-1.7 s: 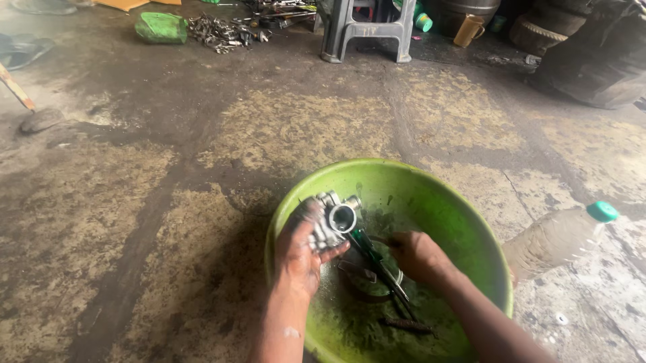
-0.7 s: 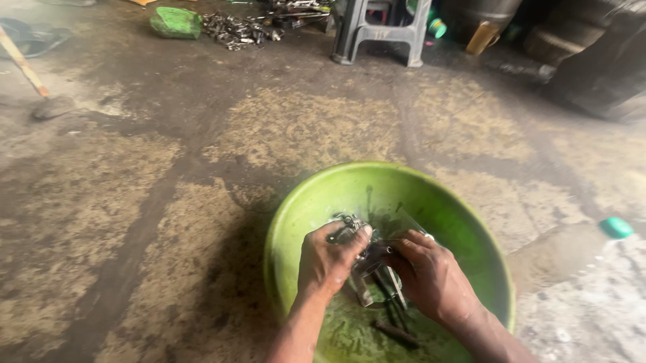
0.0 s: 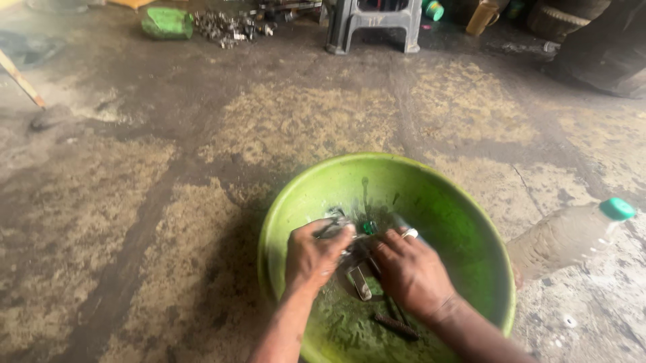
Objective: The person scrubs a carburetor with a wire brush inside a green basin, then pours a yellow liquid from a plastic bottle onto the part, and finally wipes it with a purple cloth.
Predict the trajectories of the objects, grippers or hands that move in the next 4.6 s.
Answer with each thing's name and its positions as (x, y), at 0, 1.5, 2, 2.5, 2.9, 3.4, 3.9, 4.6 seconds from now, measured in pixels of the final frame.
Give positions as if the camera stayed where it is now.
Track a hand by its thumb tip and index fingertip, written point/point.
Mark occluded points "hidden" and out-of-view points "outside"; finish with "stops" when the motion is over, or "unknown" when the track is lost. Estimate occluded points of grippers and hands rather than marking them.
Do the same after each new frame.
metal carburetor: (343, 240) (334, 231) (346, 243) (361, 252) (356, 260) (357, 258) (353, 261) (340, 239)
wide brush head with square metal ferrule: (392, 230) (392, 240) (383, 231) (398, 251) (392, 248) (386, 246) (389, 245) (362, 271)
left hand: (348, 230)/(344, 233) (322, 227)/(325, 226) (344, 239)/(345, 223) (351, 257)/(359, 245) (349, 253)/(353, 248) (350, 249)/(351, 249) (348, 250)/(346, 253) (326, 233)/(328, 221)
right hand: (383, 259)/(378, 240) (389, 246)/(388, 242) (379, 237)/(389, 237) (391, 259)/(390, 250) (389, 254)/(388, 244) (379, 258)/(380, 239) (385, 268)/(379, 255) (373, 273)/(370, 270)

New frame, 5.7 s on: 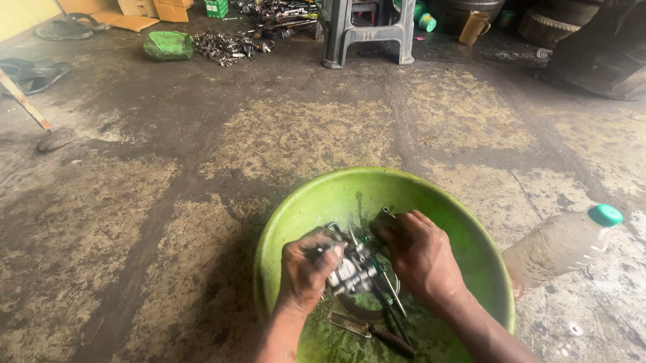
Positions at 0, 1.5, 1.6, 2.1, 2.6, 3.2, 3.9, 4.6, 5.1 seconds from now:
metal carburetor: (345, 266) (342, 271) (341, 269) (344, 282) (341, 277) (378, 270) (302, 235) (319, 243) (324, 247)
wide brush head with square metal ferrule: (383, 223) (403, 239) (398, 223) (387, 243) (377, 247) (404, 198) (374, 227) (345, 254) (375, 262)
left hand: (334, 255)/(339, 255) (315, 239)/(333, 238) (319, 235)/(332, 235) (327, 240)/(343, 244) (325, 240)/(336, 246) (353, 263)/(368, 251) (272, 224)/(288, 212) (293, 238)/(303, 226) (300, 236)/(307, 233)
right hand: (386, 231)/(391, 229) (410, 249)/(396, 237) (411, 234)/(405, 230) (402, 257)/(377, 238) (404, 256)/(371, 241) (411, 203)/(409, 192) (362, 305)/(352, 289) (347, 272)/(351, 261) (388, 286)/(384, 266)

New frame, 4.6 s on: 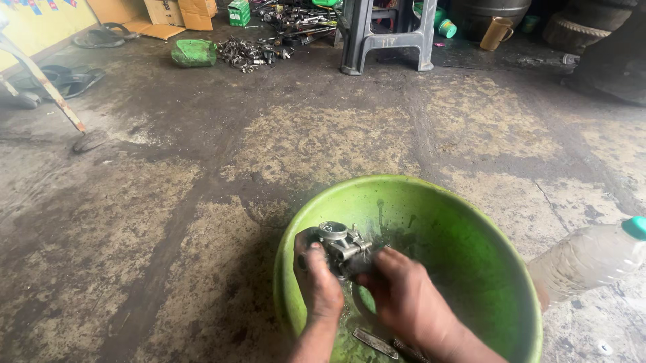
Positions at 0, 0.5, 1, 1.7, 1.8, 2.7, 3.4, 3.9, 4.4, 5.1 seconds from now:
metal carburetor: (338, 249) (343, 253) (344, 256) (347, 249) (342, 250) (339, 251) (338, 242) (345, 250) (374, 274) (364, 266)
wide brush head with square metal ferrule: (365, 262) (395, 271) (404, 237) (367, 247) (376, 251) (383, 246) (418, 264) (430, 258) (406, 264) (399, 275)
left hand: (313, 243)/(322, 231) (320, 242)/(325, 238) (342, 244)/(338, 235) (339, 244)/(347, 240) (320, 235)/(332, 241) (323, 245)/(325, 232) (312, 241)/(328, 221) (318, 247)/(334, 229) (353, 265)/(371, 253) (335, 261)/(359, 247)
right hand: (367, 280)/(372, 269) (407, 295)/(404, 275) (405, 252)/(403, 245) (381, 270)/(379, 258) (395, 264)/(393, 250) (385, 261)/(390, 253) (418, 287)/(411, 269) (448, 252)/(422, 246) (409, 259)/(412, 261) (400, 267)/(407, 277)

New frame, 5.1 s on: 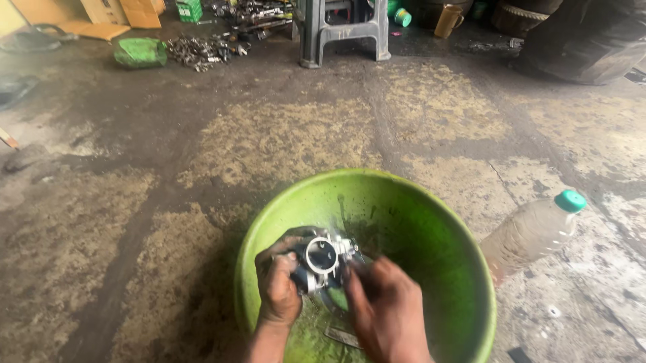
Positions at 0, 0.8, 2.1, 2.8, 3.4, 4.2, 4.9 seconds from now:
metal carburetor: (323, 261) (321, 263) (305, 248) (308, 246) (328, 265) (290, 235) (323, 273)
wide brush head with square metal ferrule: (355, 266) (349, 247) (354, 240) (356, 238) (396, 213) (391, 263) (386, 304)
narrow flat metal brush: (343, 338) (343, 338) (343, 338) (343, 338) (343, 338) (339, 329) (377, 231)
left hand: (293, 259)/(318, 243) (297, 261)/(311, 249) (265, 249)/(279, 231) (271, 246)/(284, 227) (293, 253)/(317, 241) (259, 233)/(267, 222) (302, 247)/(317, 240)
right hand: (356, 258)/(364, 267) (351, 247)/(355, 248) (361, 254)/(361, 241) (366, 251)/(360, 235) (402, 209)/(397, 188) (350, 330)/(354, 323) (376, 241)/(372, 232)

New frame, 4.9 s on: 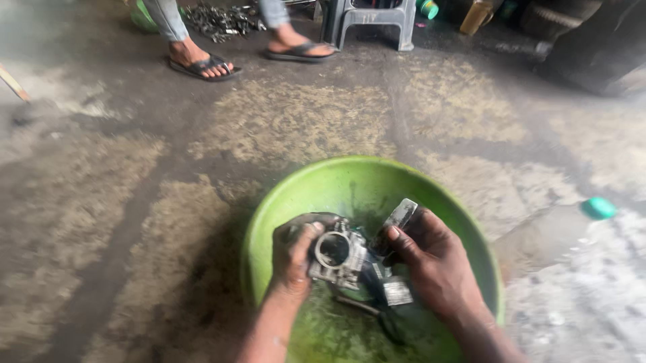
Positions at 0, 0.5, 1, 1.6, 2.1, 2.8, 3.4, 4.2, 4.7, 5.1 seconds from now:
metal carburetor: (336, 256) (333, 256) (334, 257) (317, 241) (328, 254) (362, 234) (369, 245) (379, 247) (364, 230) (366, 232)
narrow flat metal brush: (398, 220) (393, 225) (383, 235) (380, 247) (378, 234) (429, 209) (425, 190) (433, 204) (401, 219) (397, 218)
left hand: (317, 228)/(332, 223) (313, 226)/(328, 220) (319, 224)/(330, 218) (284, 218)/(301, 210) (306, 222)/(326, 215) (331, 232)/(343, 204) (382, 258)/(366, 212) (392, 259)/(374, 210) (380, 250)/(355, 200) (379, 248)/(354, 200)
right hand: (393, 230)/(389, 220) (386, 241)/(388, 236) (386, 247)/(389, 241) (385, 258)/(385, 246) (379, 242)/(385, 237) (418, 213)/(414, 213) (411, 203)/(412, 193) (426, 203)/(424, 203) (399, 233)/(398, 218) (395, 231)/(395, 216)

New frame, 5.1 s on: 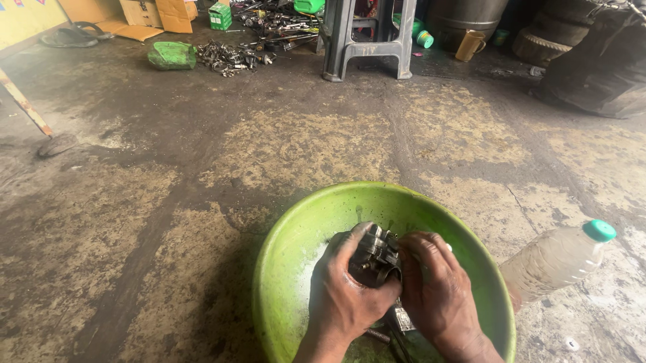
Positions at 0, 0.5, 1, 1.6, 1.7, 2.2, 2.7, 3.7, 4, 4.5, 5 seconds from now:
metal carburetor: (373, 258) (376, 268) (301, 247) (362, 262) (361, 264) (353, 269) (368, 289) (361, 299) (357, 300) (349, 284) (351, 277)
wide brush head with square metal ferrule: (404, 318) (404, 318) (396, 321) (385, 244) (379, 243) (387, 228) (398, 237) (408, 262) (406, 260) (407, 259) (396, 247)
narrow flat metal brush: (403, 245) (413, 238) (395, 282) (371, 340) stops
left hand: (387, 274)/(360, 227) (390, 289)/(375, 235) (305, 230)/(298, 218) (370, 275)/(358, 233) (368, 276)/(355, 234) (358, 279)/(357, 241) (363, 296)/(380, 270) (358, 304)/(365, 271) (347, 298)/(360, 273) (343, 299)/(351, 255) (353, 279)/(358, 250)
right hand: (402, 256)/(401, 242) (412, 246)/(408, 241) (402, 323)/(386, 291) (387, 254)/(387, 239) (390, 257)/(388, 239) (395, 240)/(405, 220) (394, 245)/(402, 238) (416, 277)/(400, 265) (420, 280)/(409, 262) (431, 270)/(415, 250) (406, 260)/(399, 245)

